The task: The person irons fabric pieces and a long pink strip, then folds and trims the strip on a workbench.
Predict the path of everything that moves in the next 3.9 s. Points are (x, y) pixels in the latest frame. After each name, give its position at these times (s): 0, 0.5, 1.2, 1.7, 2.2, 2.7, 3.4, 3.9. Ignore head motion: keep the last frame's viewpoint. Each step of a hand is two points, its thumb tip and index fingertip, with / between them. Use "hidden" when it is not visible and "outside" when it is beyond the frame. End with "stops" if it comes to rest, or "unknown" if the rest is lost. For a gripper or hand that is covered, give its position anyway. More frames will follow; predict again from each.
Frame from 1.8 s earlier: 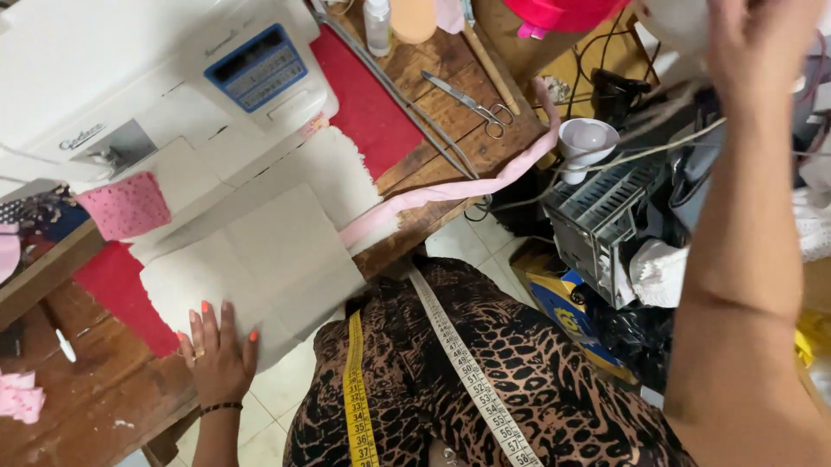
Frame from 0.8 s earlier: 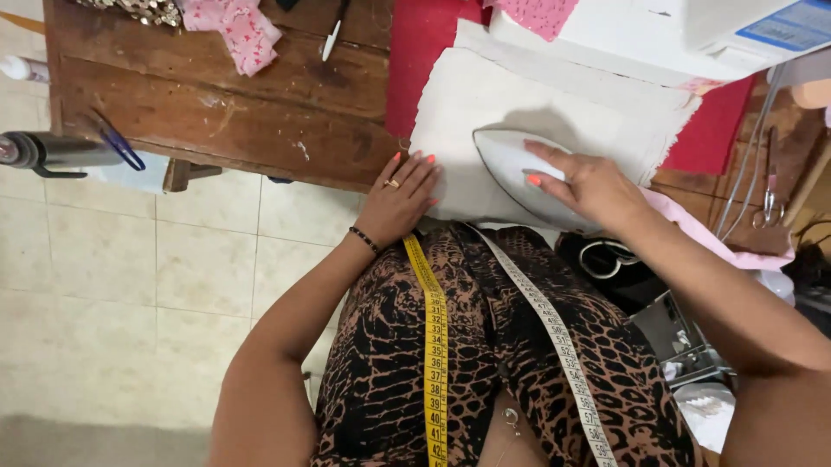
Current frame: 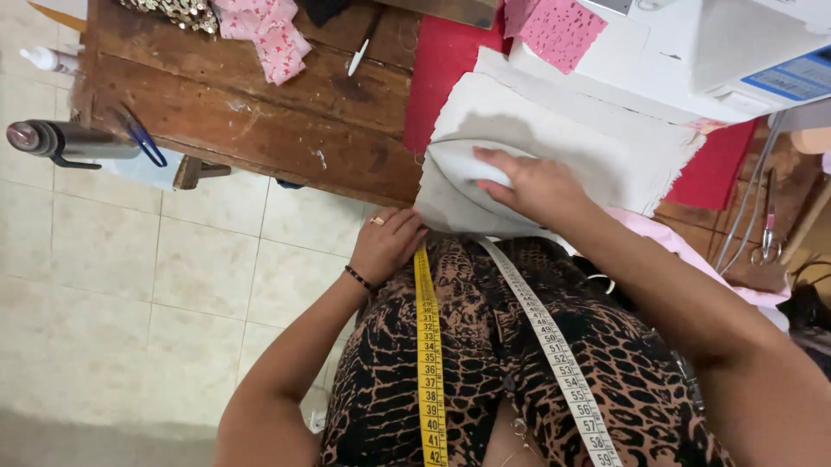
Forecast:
white clothes iron: (491, 179) (479, 170) (527, 187) (478, 164) (586, 218) (588, 221) (499, 182) (545, 197)
left hand: (425, 229)/(422, 217) (429, 220)/(410, 238) (429, 217)/(420, 211) (421, 216)/(411, 209) (429, 192)/(411, 185) (432, 193)/(414, 182) (421, 201)/(397, 192) (425, 196)/(402, 191)
right hand: (485, 188)/(476, 155) (470, 175)/(473, 151) (514, 194)/(515, 171) (449, 176)/(456, 151) (587, 204)/(603, 194) (597, 205)/(613, 198) (471, 182)/(480, 161) (535, 196)/(543, 178)

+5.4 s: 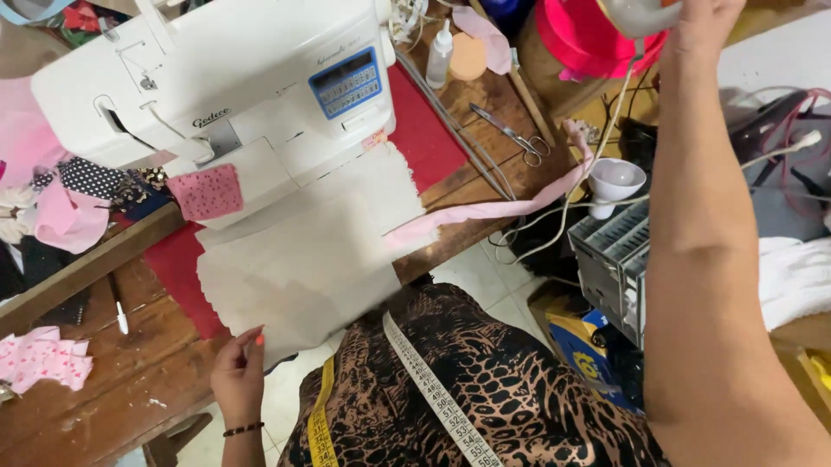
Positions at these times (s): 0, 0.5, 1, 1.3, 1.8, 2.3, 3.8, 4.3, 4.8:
small cream pressing cloth: (296, 270) (284, 281) (198, 207) (196, 243) (196, 243) (196, 243) (301, 215) (148, 267) (170, 268)
long pink fabric strip: (470, 211) (470, 211) (470, 211) (422, 231) (428, 242) (401, 254) (300, 283) stops
left hand: (259, 340)/(259, 330) (249, 306)/(240, 299) (248, 154)/(245, 175) (278, 275)/(280, 271) (299, 306)/(284, 292) (234, 317)/(233, 312) (279, 286)/(271, 265) (194, 239)/(217, 239) (223, 236)/(238, 240)

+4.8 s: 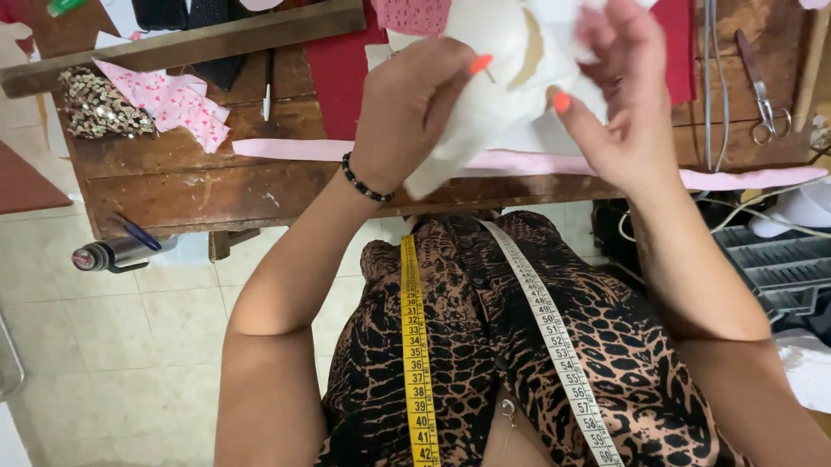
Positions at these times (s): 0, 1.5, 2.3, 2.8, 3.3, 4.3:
white clothes iron: hidden hidden hidden outside (793, 35) (422, 169)
small cream pressing cloth: (500, 78) (504, 54) (442, 140) stops
left hand: (468, 63)/(476, 76) (348, 58)/(353, 69) (447, 206)/(460, 180) (475, 218)/(485, 172) (461, 213)/(463, 172) (373, 210)/(365, 213)

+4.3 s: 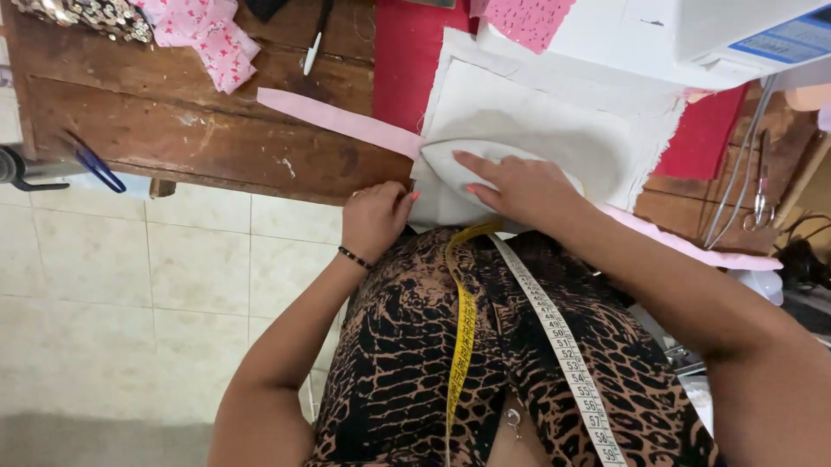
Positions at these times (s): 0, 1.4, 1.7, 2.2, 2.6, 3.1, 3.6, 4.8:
white clothes iron: (496, 175) (527, 189) (501, 179) (527, 192) (544, 190) (591, 232) (596, 221) (544, 186)
left hand: (414, 196)/(402, 194) (337, 127)/(338, 127) (336, 126)/(335, 128) (334, 134)/(338, 132) (421, 175)/(441, 161) (437, 202)/(464, 188) (424, 205)/(445, 192) (412, 125)/(438, 108)
right hand: (474, 188)/(458, 154) (498, 200)/(489, 166) (479, 186)/(471, 153) (490, 198)/(488, 163) (517, 189)/(525, 158) (597, 218)/(613, 199) (611, 203)/(627, 185) (530, 195)/(542, 166)

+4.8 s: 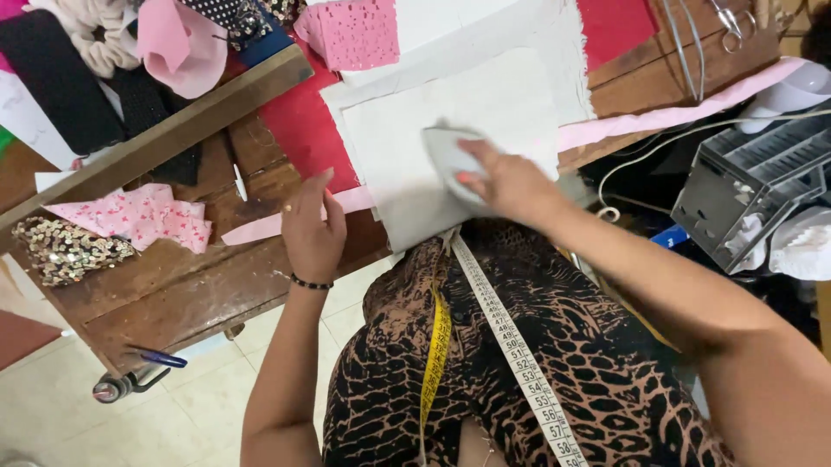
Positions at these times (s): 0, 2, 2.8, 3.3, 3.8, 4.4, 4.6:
white clothes iron: (470, 166) outside outside hidden hidden hidden hidden
small cream pressing cloth: (448, 143) (448, 143) (444, 163) (518, 185) (414, 163) (254, 128) (254, 128)
long pink fabric strip: (571, 135) (571, 135) (571, 135) (571, 135) (508, 154) (493, 160) (489, 170)
left hand: (325, 195)/(332, 170) (418, 137)/(414, 108) (410, 130)/(396, 111) (436, 220)/(458, 209) unknown
right hand: (460, 183)/(460, 150) outside outside (549, 135)/(533, 101) (568, 138)/(566, 121) (560, 163)/(562, 139) (561, 173)/(566, 157)

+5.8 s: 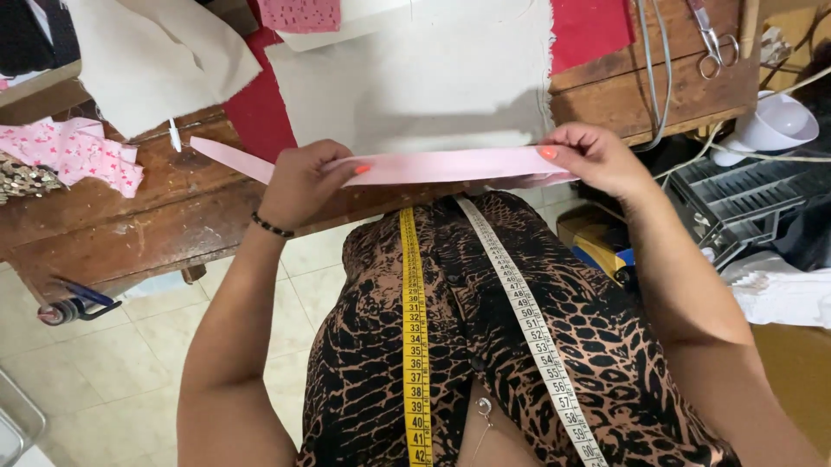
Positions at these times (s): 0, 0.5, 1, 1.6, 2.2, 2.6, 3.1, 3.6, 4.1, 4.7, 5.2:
large frayed white cloth: (413, 88) (413, 88) (413, 88) (413, 88) (419, 79) (414, 87) (409, 84) (413, 86) (413, 85) (415, 89) (436, 95)
long pink fabric strip: (454, 165) (443, 147) (422, 152) (375, 136) (370, 142) stops
left hand: (360, 170)/(356, 167) (293, 156)/(307, 167) (288, 178)/(279, 172) (285, 158)/(270, 147) (334, 170)/(339, 161) (332, 182)/(338, 175) (320, 175)/(326, 165) (319, 175)/(328, 164) (322, 190)/(339, 176) (487, 153)/(499, 132) (490, 159)/(498, 138)
right hand: (545, 152)/(539, 145) (582, 125)/(588, 138) (601, 127)/(602, 114) (565, 116)/(573, 92) (569, 104)/(571, 98) (554, 119)/(559, 118) (531, 144)/(524, 134) (515, 178)/(508, 146) (555, 109)/(558, 109) (513, 175)/(523, 136) (498, 192)/(511, 149)

